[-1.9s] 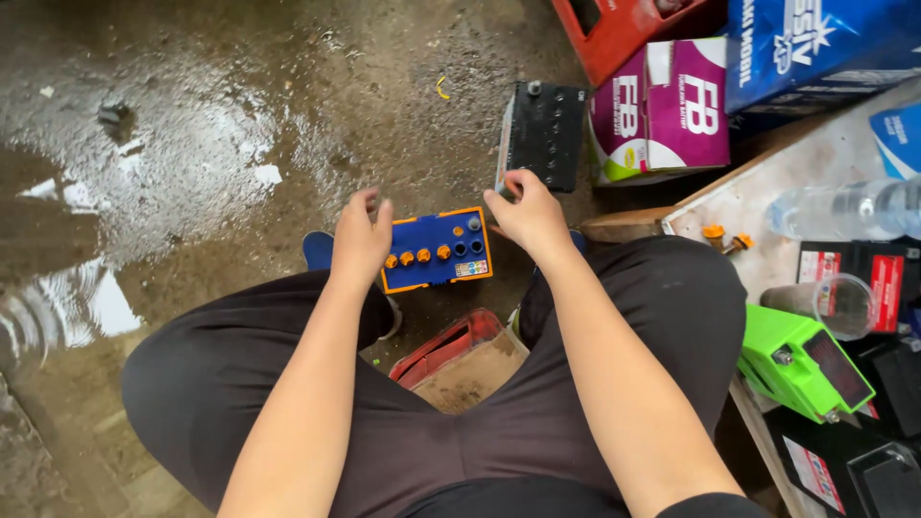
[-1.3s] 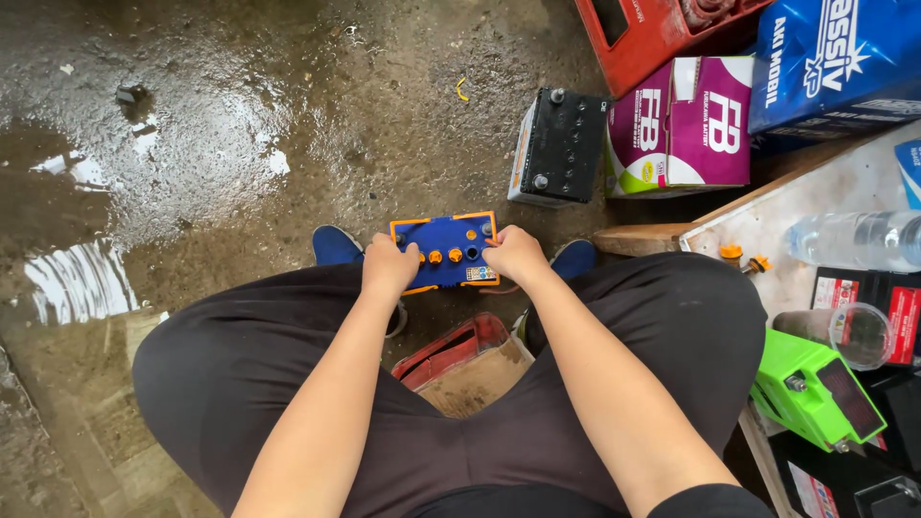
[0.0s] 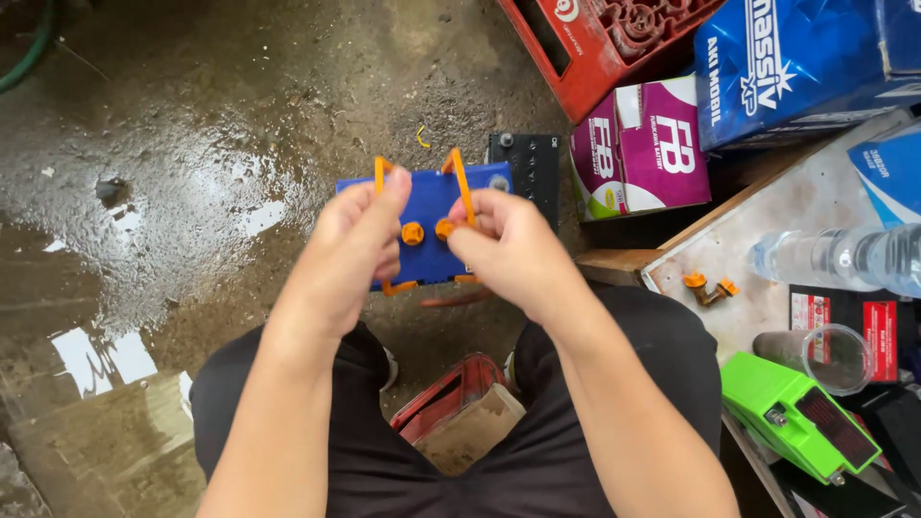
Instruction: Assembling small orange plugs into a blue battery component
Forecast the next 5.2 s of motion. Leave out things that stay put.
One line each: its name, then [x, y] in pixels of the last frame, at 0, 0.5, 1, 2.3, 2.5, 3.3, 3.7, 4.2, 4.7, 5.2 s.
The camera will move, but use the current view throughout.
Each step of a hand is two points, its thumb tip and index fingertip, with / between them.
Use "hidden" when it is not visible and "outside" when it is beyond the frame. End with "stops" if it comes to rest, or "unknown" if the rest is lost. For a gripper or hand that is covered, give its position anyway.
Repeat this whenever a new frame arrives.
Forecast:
blue battery with orange handles: [426, 227] [502, 159] [543, 163] [528, 174] [526, 174] [545, 152] stops
pliers with reddish-brown handles: [458, 288] [521, 229] [539, 226] [610, 237] [611, 238] [587, 115] [572, 129] [568, 130] stops
small orange plug: [445, 229] [520, 162] [561, 163] [565, 158] stops
small orange plug: [413, 233] [487, 167] [534, 165] [539, 157] stops
left hand: [403, 169]/[413, 207] [481, 82]/[473, 144] [560, 95]/[542, 143] [453, 147]/[449, 116] [448, 147]/[442, 119] [549, 124]/[553, 59] [557, 97]/[573, 50] [557, 99]/[586, 49] [558, 104]/[586, 60] [555, 110]/[585, 82]
right hand: [462, 238]/[447, 223] [534, 156]/[520, 144] [572, 164]/[560, 157] [609, 168]/[623, 165] [617, 156]/[623, 165] [694, 50]/[639, 87] [675, 70]/[584, 124] [659, 83]/[624, 162] [630, 103]/[623, 174] [618, 111]/[619, 179]

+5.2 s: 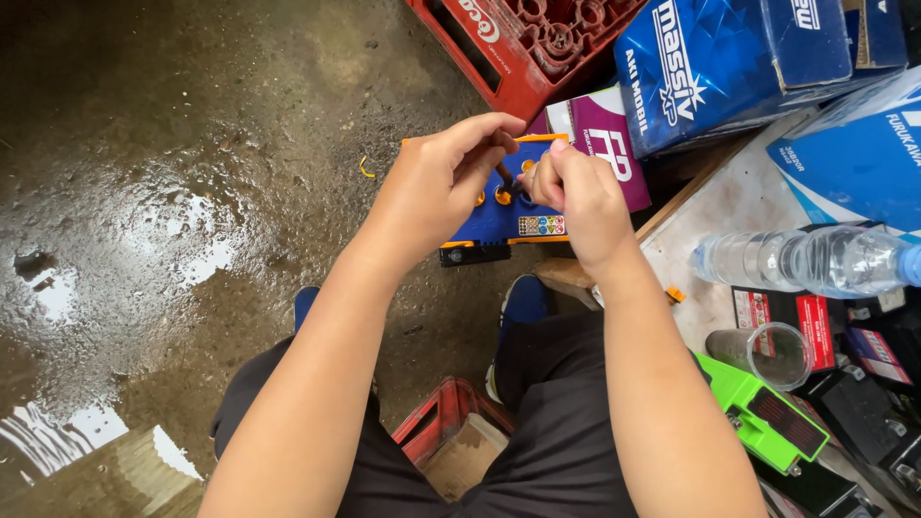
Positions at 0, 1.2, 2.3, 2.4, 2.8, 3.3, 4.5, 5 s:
pliers with reddish-brown handles: [509, 173] [513, 172] [497, 170] [496, 170] [500, 168] [498, 180] [509, 190] [517, 190]
left hand: [493, 150]/[518, 122] [493, 154]/[516, 131] [427, 182]/[404, 135] [427, 182]/[404, 135] [427, 183]/[405, 135] [431, 185]/[410, 130] [492, 186]/[510, 143] [492, 189]/[512, 162]
right hand: [558, 142]/[566, 208] [548, 138]/[530, 176] [504, 160]/[473, 153] [505, 157]/[474, 153] [509, 146]/[476, 153] [513, 156]/[486, 157] [554, 131]/[527, 159] [540, 139]/[522, 166]

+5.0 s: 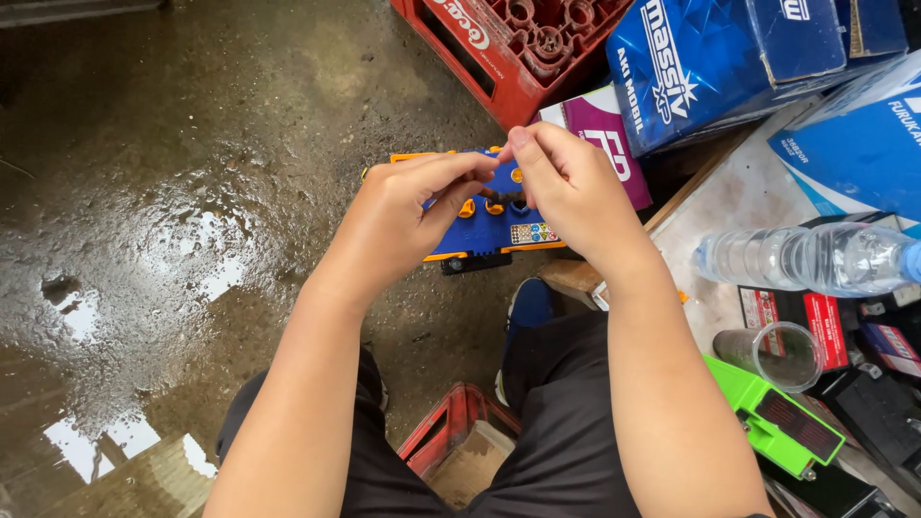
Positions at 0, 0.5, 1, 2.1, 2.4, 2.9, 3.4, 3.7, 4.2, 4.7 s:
pliers with reddish-brown handles: [499, 191] [508, 188] [518, 172] [483, 176] [517, 191] [516, 180] [493, 172] [495, 171] [500, 185] [506, 166]
left hand: [473, 192]/[491, 163] [499, 221]/[511, 188] [499, 225]/[483, 93] [473, 163]/[482, 137] [488, 202]/[492, 184] [504, 237]/[505, 148] [540, 223]/[508, 113] [536, 216]/[506, 95] [480, 172]/[486, 109] [488, 219]/[488, 134]
right hand: [520, 138]/[506, 166] [528, 94]/[539, 109] [496, 205]/[547, 111] [507, 199]/[516, 117] [564, 97]/[527, 100] [608, 85]/[539, 58] [588, 80]/[519, 70] [548, 188]/[529, 167] [550, 201]/[539, 182] [564, 161]/[534, 115]

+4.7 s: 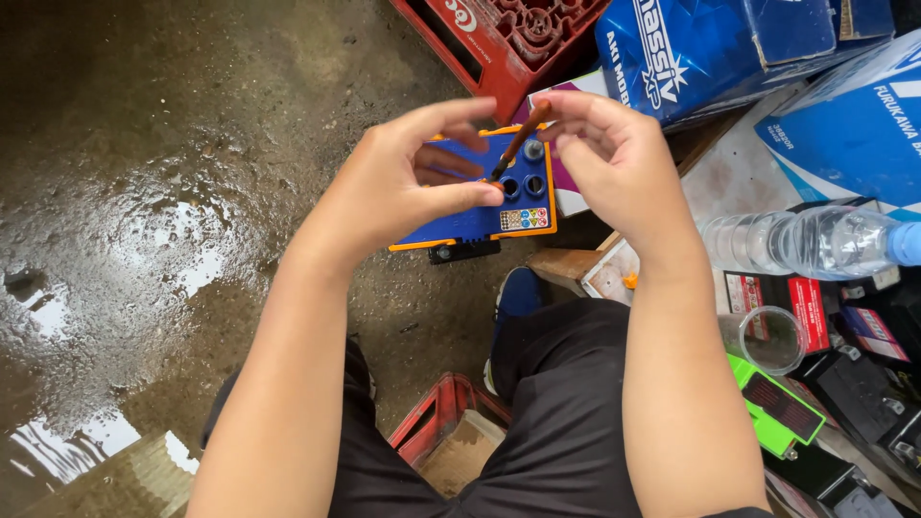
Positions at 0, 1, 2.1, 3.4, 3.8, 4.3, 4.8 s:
pliers with reddish-brown handles: [509, 152] [518, 157] [499, 168] [477, 135] [489, 126] [495, 124] [510, 153]
small orange plug: [492, 184] [493, 191] hidden hidden [529, 172] [548, 164] [561, 197]
left hand: [490, 207]/[492, 118] [484, 182]/[479, 163] [542, 183]/[487, 63] [518, 164]/[471, 63] [505, 153]/[458, 53] [505, 145]/[446, 68] [490, 124]/[447, 78]
right hand: [568, 150]/[538, 101] [525, 160]/[537, 95] [528, 205]/[518, 179] [548, 196]/[521, 114] [510, 211]/[522, 148] [522, 174]/[536, 154] [542, 211]/[549, 194]

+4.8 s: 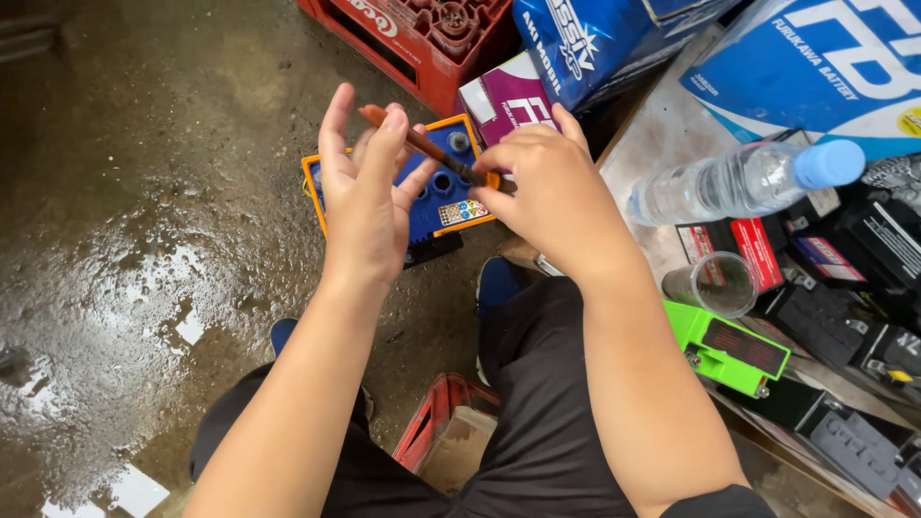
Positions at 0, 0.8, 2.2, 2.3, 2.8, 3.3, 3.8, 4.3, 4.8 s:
pliers with reddish-brown handles: [430, 150] [417, 151] [386, 188] [386, 188] [389, 190] [394, 188] [405, 189] [394, 197] [404, 175]
small orange plug: [491, 181] [578, 253] [591, 245] stops
left hand: [393, 128]/[356, 90] [400, 133]/[345, 80] [358, 171]/[356, 137] [360, 172]/[357, 137] [341, 175]/[354, 147] [342, 181]/[353, 142] [354, 190]/[366, 150] [350, 185]/[362, 149] [376, 205]/[351, 124]
right hand: [478, 198]/[483, 180] [586, 239]/[585, 226] [406, 178]/[405, 170] [406, 178]/[406, 173] [420, 184]/[410, 177] [374, 216]/[432, 111] [367, 181]/[465, 107] [365, 175]/[434, 100] [378, 222]/[413, 76]

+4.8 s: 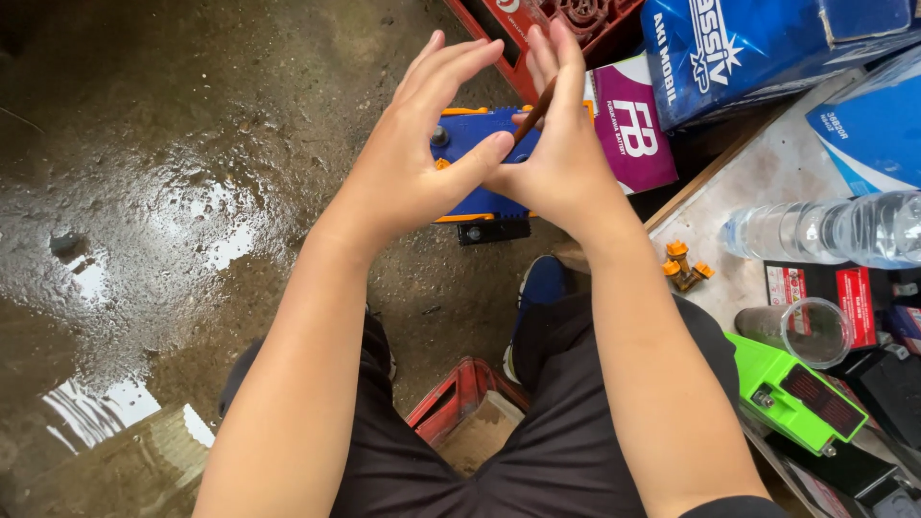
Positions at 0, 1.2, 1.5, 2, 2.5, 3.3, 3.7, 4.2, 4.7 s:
pliers with reddish-brown handles: [524, 127] [514, 145] [524, 128] [497, 140] [499, 143] [511, 142] [514, 119] [503, 140] [516, 116]
left hand: [496, 147]/[498, 56] [486, 118]/[499, 93] [495, 159]/[498, 138] [520, 173]/[515, 53] [455, 115]/[474, 85] [473, 145]/[492, 115] [499, 151]/[520, 59] [475, 97]/[495, 62] [510, 161]/[511, 140]
right hand: [471, 172]/[561, 25] [550, 162]/[540, 134] [530, 165]/[569, 48] [494, 183]/[507, 67] [499, 129]/[543, 57] [464, 157]/[575, 52] [489, 179]/[514, 56] [527, 175]/[522, 132] [480, 197]/[539, 47]

